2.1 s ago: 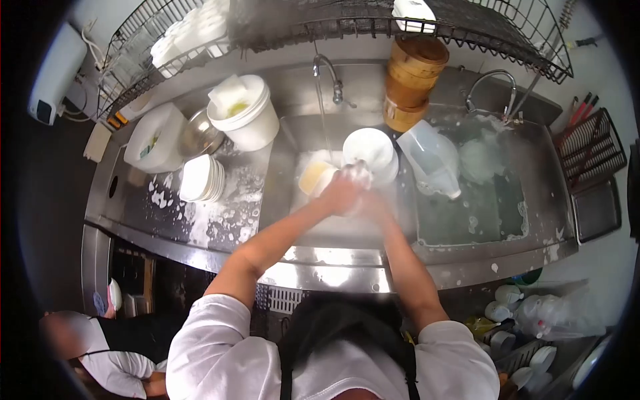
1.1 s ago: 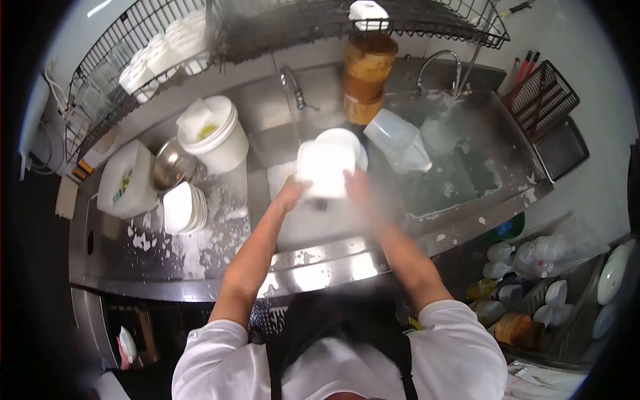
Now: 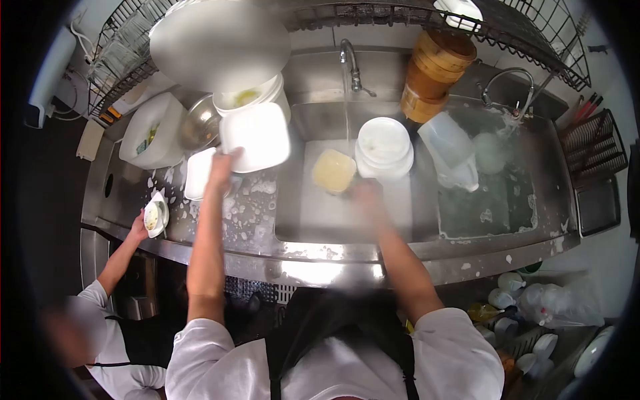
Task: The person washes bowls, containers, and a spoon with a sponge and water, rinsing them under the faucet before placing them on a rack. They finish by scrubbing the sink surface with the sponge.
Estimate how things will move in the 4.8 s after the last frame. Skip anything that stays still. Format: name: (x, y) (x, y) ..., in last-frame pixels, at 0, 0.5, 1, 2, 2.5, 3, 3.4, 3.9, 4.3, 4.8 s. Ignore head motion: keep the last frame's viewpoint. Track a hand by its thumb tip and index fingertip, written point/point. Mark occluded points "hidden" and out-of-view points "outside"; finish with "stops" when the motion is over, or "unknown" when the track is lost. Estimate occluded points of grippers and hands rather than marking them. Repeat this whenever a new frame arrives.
white square dish: (255, 137) (196, 165) (201, 170) stops
blue sponge: hidden hidden (166, 165) (196, 160) (206, 173) stops
small round white bowl: (152, 216) (152, 216) (152, 216) (152, 216) (162, 202) (162, 205) (166, 209) (185, 223) (199, 232) (217, 228)
white square dish: (157, 214) (157, 214) (157, 214) (157, 214) (166, 201) (167, 203) (172, 206) (192, 221) (206, 228) (226, 224)
metal spoon: hidden hidden hidden (171, 200) (173, 206) (177, 211) (182, 208) (203, 222) (215, 229) (232, 222)
left hand: (241, 149)/(239, 147) (186, 170)/(178, 167) (173, 163)/(162, 162) (203, 161)/(194, 155) (161, 208)/(162, 213) (156, 211)/(164, 212) (165, 216)/(168, 216) (183, 232)/(188, 235) (198, 242)/(204, 242) (211, 235)/(215, 238)
right hand: (360, 181)/(361, 180) (345, 176)/(351, 173) (348, 179)/(350, 180) (334, 190)/(338, 193) (360, 173)/(359, 175) (369, 201)/(368, 202) (338, 204)/(337, 203) (312, 199)/(312, 201) (222, 193)/(234, 161) (195, 180)/(216, 156)

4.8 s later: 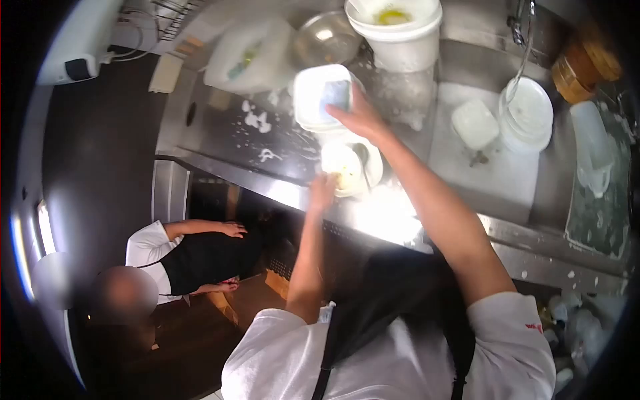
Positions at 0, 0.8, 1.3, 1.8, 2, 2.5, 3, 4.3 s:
small round white bowl: (341, 170) (363, 141) (390, 85) (385, 81) stops
white square dish: (353, 166) (378, 151) (381, 164) (410, 156) (466, 148) (474, 119) stops
metal spoon: (363, 166) (372, 159) (372, 168) (415, 155) (466, 132) (497, 147) (501, 140) hidden
left hand: (330, 177)/(333, 180) (343, 135)/(342, 127) (375, 91)/(372, 92) (409, 168)/(397, 164) (458, 144)/(450, 143) (503, 134)/(501, 140) (512, 110)/(514, 110) (243, 45)/(234, 47)
right hand: (327, 111)/(354, 83) (400, 149)/(406, 139) (407, 165)/(414, 157) (441, 156)/(449, 146) (491, 154)/(494, 146) (507, 114)/(507, 112) (511, 106)/(508, 100) (521, 186)/(518, 184)

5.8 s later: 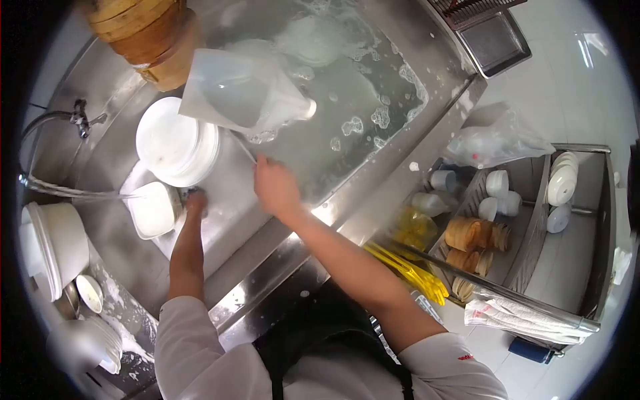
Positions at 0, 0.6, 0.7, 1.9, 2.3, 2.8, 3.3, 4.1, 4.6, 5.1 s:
left hand: (204, 195)/(202, 196) (172, 194)/(163, 185) (171, 217)/(155, 203) (226, 175)/(243, 169) (275, 171)/(261, 178) (265, 175)/(253, 180) (260, 171)/(252, 182) (267, 205)/(257, 200) (93, 285)/(82, 274) (56, 235)/(48, 221)
right hand: (259, 171)/(264, 166) (345, 167)/(345, 153) (372, 156)/(371, 145) (462, 93)/(462, 92) (469, 76)/(468, 77) (459, 73)/(462, 78) (456, 72)/(461, 78) (336, 102)/(333, 102) (354, 81)/(346, 82) (183, 196)/(183, 186)

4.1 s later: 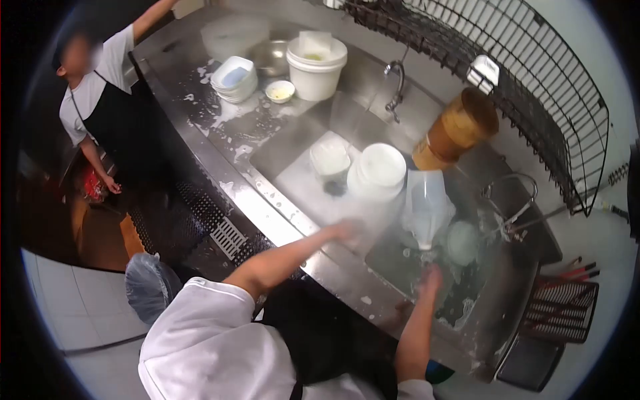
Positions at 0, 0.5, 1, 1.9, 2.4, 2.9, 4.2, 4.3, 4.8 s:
blue sponge: (235, 77) (235, 77) (235, 77) (241, 73) (241, 72) (240, 73) (300, 105) (305, 108) (314, 127)
small round white bowl: (280, 91) (280, 91) (280, 91) (280, 91) (280, 93) (348, 132) (309, 123) (302, 126) (321, 128)
left hand: (366, 232)/(363, 228) (316, 104)/(321, 96) (321, 72)/(327, 66) (244, 80)/(246, 65) (242, 77)/(245, 64) (242, 76)/(243, 66) (301, 131)/(308, 129) (300, 114)/(307, 111) (315, 129)/(314, 120)
right hand: (433, 265)/(431, 264) (446, 277)/(443, 274) (372, 177)/(373, 177) (332, 171)/(334, 174) (286, 101)/(287, 101) (351, 143)/(359, 143) (320, 123)/(324, 126) (314, 130)/(318, 130) (326, 143)/(335, 133)

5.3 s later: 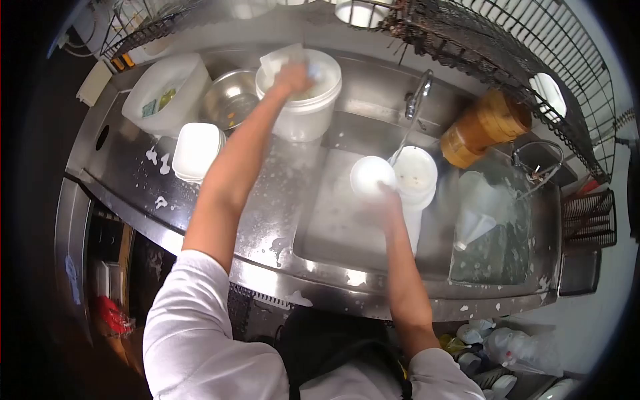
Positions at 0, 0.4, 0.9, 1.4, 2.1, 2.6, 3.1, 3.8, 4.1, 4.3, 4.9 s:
blue sponge: (312, 73) (350, 95) (360, 175) (397, 188) (455, 209) (435, 222) (417, 232) (334, 166) (308, 147) (303, 107) (311, 93)
small round white bowl: (372, 178) (362, 174) (376, 183) (374, 196) (467, 220) (498, 233) (505, 249) (428, 154) (402, 138) (403, 140) (515, 26)
left hand: (314, 85)/(306, 71) (353, 107)/(352, 88) (362, 186)/(367, 176) (364, 191)/(365, 171) (466, 213)/(460, 207) (495, 220)/(496, 221) (418, 223)/(420, 221) (324, 157)/(335, 155) (298, 135)/(308, 130) (295, 100)/(300, 94) (311, 101)/(308, 97)
right hand: (381, 182)/(375, 182) (381, 168)/(372, 170) (386, 181)/(385, 173) (392, 198)/(396, 188) (464, 227)/(462, 218) (493, 242)/(491, 238) (500, 254)/(507, 257) (431, 167)/(426, 156) (399, 149)/(400, 142) (415, 154)/(420, 143) (534, 46)/(540, 34)

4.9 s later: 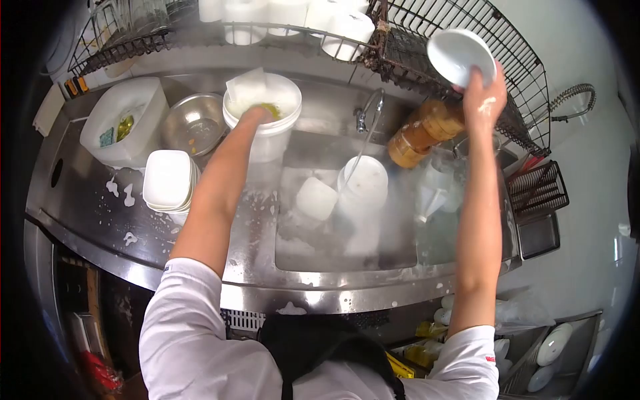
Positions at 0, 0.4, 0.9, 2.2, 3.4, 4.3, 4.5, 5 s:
blue sponge: (277, 116) (278, 108) hidden (340, 191) hidden hidden (278, 230) (264, 93)
small round white bowl: (461, 58) (410, 51) (414, 65) stops
white square dish: (317, 198) (317, 198) (317, 198) (329, 192) (367, 202) (319, 217) (278, 194) (242, 181)
left hand: (274, 123)/(269, 119) (277, 110)/(273, 99) (278, 120)/(274, 113) (337, 201)/(342, 189) (351, 211)/(348, 214) (299, 198)/(305, 192) (259, 215)/(267, 206) (268, 104)/(255, 83)
right hand: (475, 72)/(480, 60) (423, 51)/(423, 55) (465, 89)/(471, 88) (348, 202)/(346, 198) (386, 209)/(389, 196) (336, 219)/(331, 219) (297, 201)/(296, 201) (312, 188)/(314, 185)

